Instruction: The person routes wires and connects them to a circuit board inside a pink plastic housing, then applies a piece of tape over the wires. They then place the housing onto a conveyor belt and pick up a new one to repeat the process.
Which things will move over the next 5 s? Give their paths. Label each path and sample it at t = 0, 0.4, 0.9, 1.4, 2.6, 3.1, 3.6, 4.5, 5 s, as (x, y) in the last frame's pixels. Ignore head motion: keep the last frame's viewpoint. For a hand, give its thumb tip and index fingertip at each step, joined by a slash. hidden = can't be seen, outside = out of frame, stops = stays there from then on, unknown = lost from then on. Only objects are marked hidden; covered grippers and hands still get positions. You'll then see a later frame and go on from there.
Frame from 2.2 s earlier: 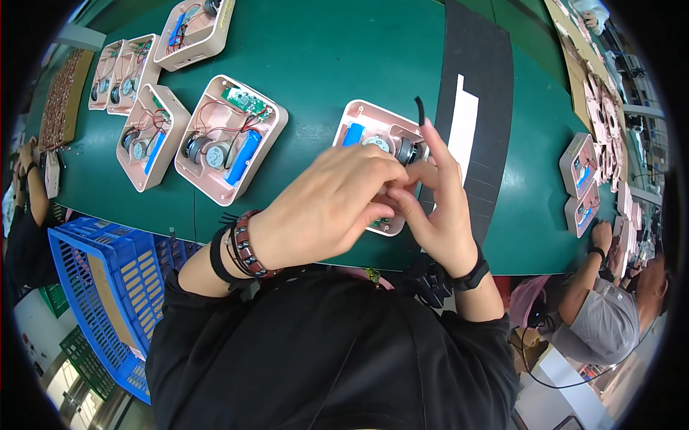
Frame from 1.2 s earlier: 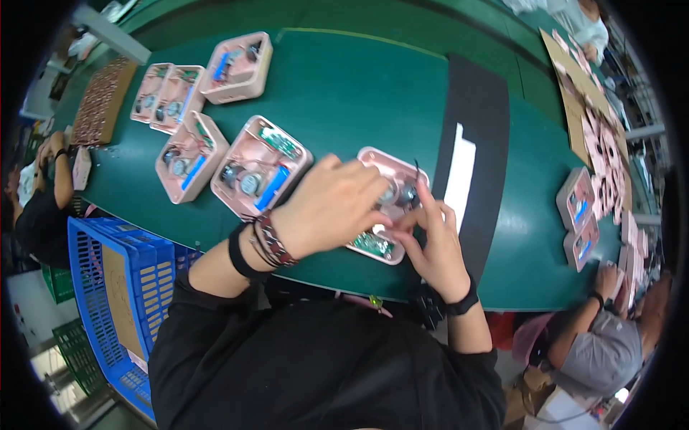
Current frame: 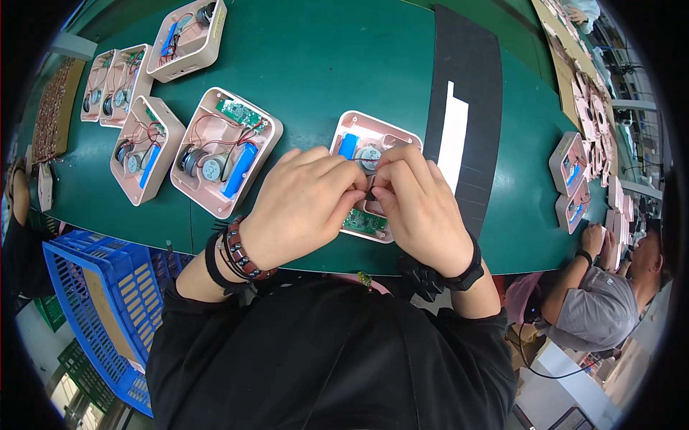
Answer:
black foam tape strip: (371, 195) (374, 192) (371, 196) (376, 197) (370, 183) (367, 198) (365, 182) (358, 189) hidden
left hand: (354, 193)/(348, 192) (352, 195)/(346, 193) (352, 191)/(347, 189) (358, 193)/(360, 188) (357, 187)/(347, 184) (357, 196)/(344, 194) (351, 182)/(345, 180) (343, 184)/(339, 185) (342, 185)/(341, 188)
right hand: (382, 193)/(383, 184) (380, 197)/(385, 184) (381, 203)/(379, 193) (384, 207)/(387, 207) (377, 188)/(374, 173) (370, 196)/(369, 190) (370, 189)/(374, 185) (366, 194)/(368, 191) (368, 196)/(369, 191)

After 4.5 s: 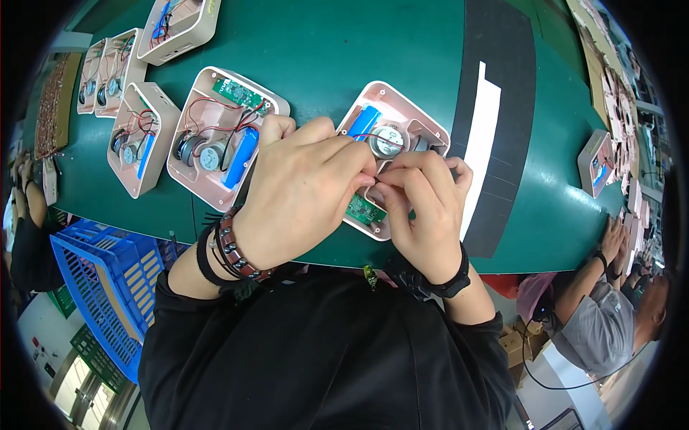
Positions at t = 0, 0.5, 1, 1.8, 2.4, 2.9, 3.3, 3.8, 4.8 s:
pink plastic housing with electronics: (386, 159) (386, 159) (378, 151) (563, 228) (575, 226) stops
pink plastic housing with electronics: hidden hidden hidden outside (372, 165) (353, 134) (374, 163) (397, 188) (405, 200)
left hand: (359, 174)/(354, 176) (357, 175)/(356, 179) (336, 48)/outside outside (344, 214)/(347, 207) (351, 201)/(351, 191) (384, 240)/(387, 221) (376, 187)/(371, 155) (410, 258)/(410, 242)
right hand: (384, 185)/(387, 183) (386, 186)/(388, 181) (363, 221)/(374, 214) (545, 255)/(556, 253) (445, 254)/(455, 237) (476, 72)/(479, 63) (482, 70)/(485, 68) (483, 69)/(487, 70) (433, 237)/(439, 233)

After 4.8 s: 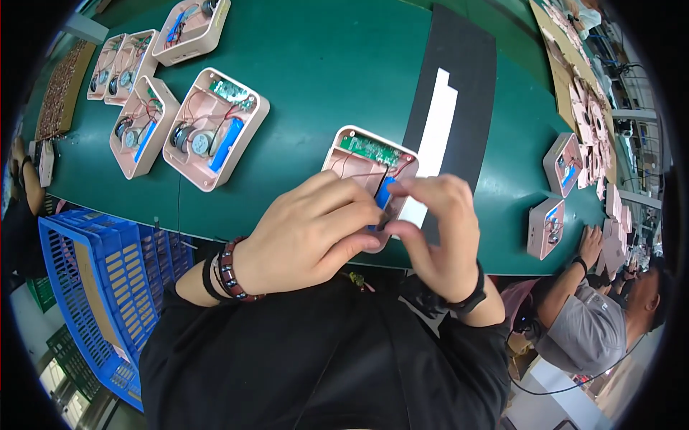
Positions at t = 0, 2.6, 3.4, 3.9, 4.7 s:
black foam tape strip: (385, 178) (372, 185) stops
left hand: (370, 238)/(368, 219) (356, 185)/(353, 180) (356, 180)/(350, 175) (361, 176)/(352, 175) (355, 187)/(353, 184)
right hand: (392, 220)/(394, 208) (382, 184)/(386, 180) (377, 199)/(377, 189) (378, 195)/(377, 187) (376, 183)/(378, 171)

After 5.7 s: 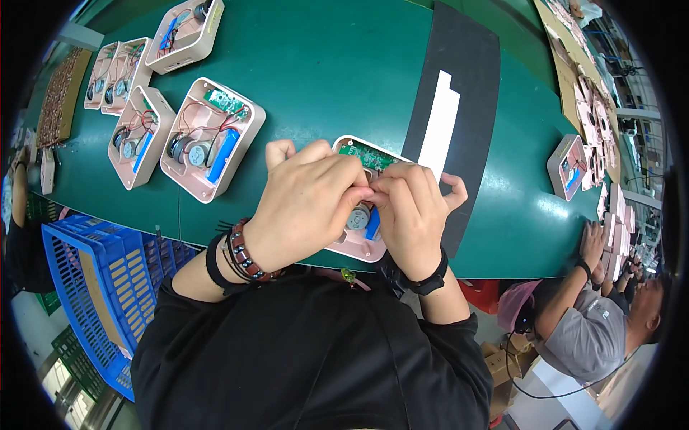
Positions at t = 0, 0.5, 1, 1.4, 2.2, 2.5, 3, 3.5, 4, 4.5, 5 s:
pink plastic housing with electronics: (366, 198) (366, 198) (366, 198) (366, 198) (366, 198) (366, 198) (366, 198) (370, 182) (555, 242) (560, 238) (560, 238)
black foam tape strip: (372, 188) (376, 184) (368, 200) (367, 193) (366, 192) (365, 181) (368, 184) (372, 158) hidden hidden hidden
left hand: (363, 188)/(349, 190) (359, 190)/(350, 192) (350, 198)/(353, 196) (350, 193)/(346, 191) (349, 190)/(351, 189) (343, 184)/(351, 179) (346, 187)/(350, 180) (290, 172)/(284, 154) (470, 40)/(455, 20) outside outside
right hand: (377, 188)/(380, 187) (385, 196)/(382, 198) (376, 203)/(375, 201) (368, 216)/(376, 202) (380, 198)/(374, 194) (379, 191)/(373, 184) (379, 192)/(378, 185) (382, 237)/(384, 235) (531, 260)/(538, 256) (505, 272)/(513, 268) (511, 254)/(518, 248)

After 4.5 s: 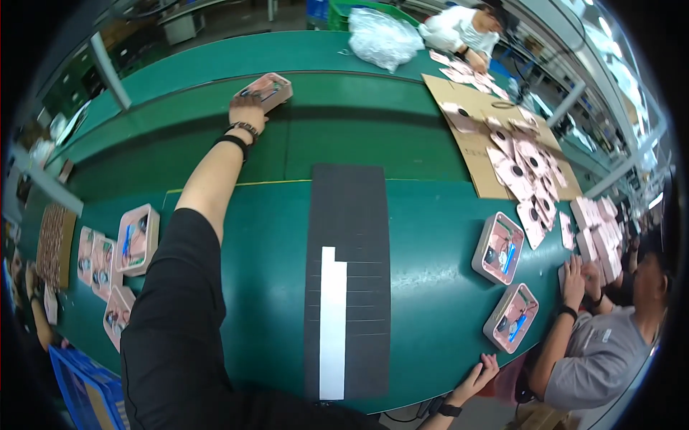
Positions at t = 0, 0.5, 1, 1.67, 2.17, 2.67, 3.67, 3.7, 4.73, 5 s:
pink plastic housing with electronics: (264, 95) (284, 101) (246, 349) (249, 360) (249, 360) (250, 359) (255, 355) stops
black foam tape strip: hidden hidden hidden hidden hidden hidden (235, 316) (230, 312) (259, 341) (261, 344)
left hand: (257, 115)/(253, 96) (276, 111)/(271, 98) (290, 377)/(268, 376) (260, 377)/(248, 375) (249, 373)/(238, 372) (266, 371)/(264, 365) (232, 388)/(220, 368) (243, 382)/(230, 362) (252, 352)/(247, 350) (252, 352)/(248, 351)
right hand: (478, 362)/(487, 354) (471, 349)/(476, 341) (341, 246)/(346, 240) (352, 235)/(353, 234) (350, 236)/(353, 236) (304, 328)/(296, 332) (276, 363)/(242, 343) (271, 354)/(233, 333) (272, 343)/(257, 331) (269, 345)/(266, 340)

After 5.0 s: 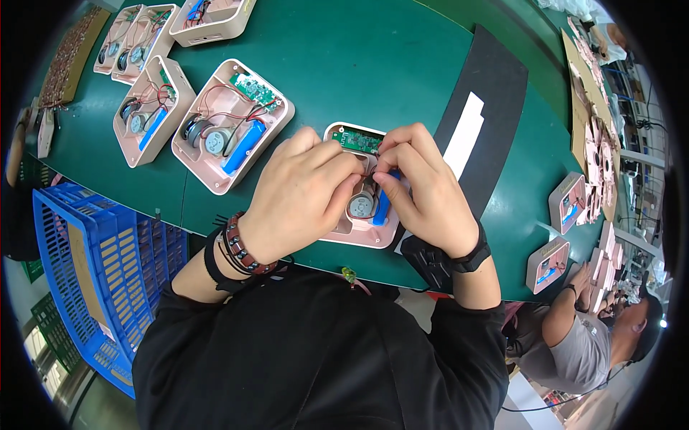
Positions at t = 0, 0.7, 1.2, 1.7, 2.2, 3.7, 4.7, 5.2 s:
black foam tape strip: (371, 172) (369, 170) (375, 176) (375, 173) (372, 173) (375, 178) (370, 173) (367, 159)
left hand: (352, 179)/(347, 176) (354, 179)/(348, 178) (355, 179)/(348, 176) (358, 175)/(357, 172) (358, 178)/(359, 174) (364, 181)/(359, 181) (357, 173)/(351, 174) (351, 164)/(349, 165)
right hand: (380, 176)/(386, 168) (376, 177)/(381, 166) (382, 179)/(386, 171) (382, 182)/(385, 180) (381, 177)/(383, 171) (387, 180)/(388, 181) (376, 178)/(381, 175) (375, 169)/(380, 170)

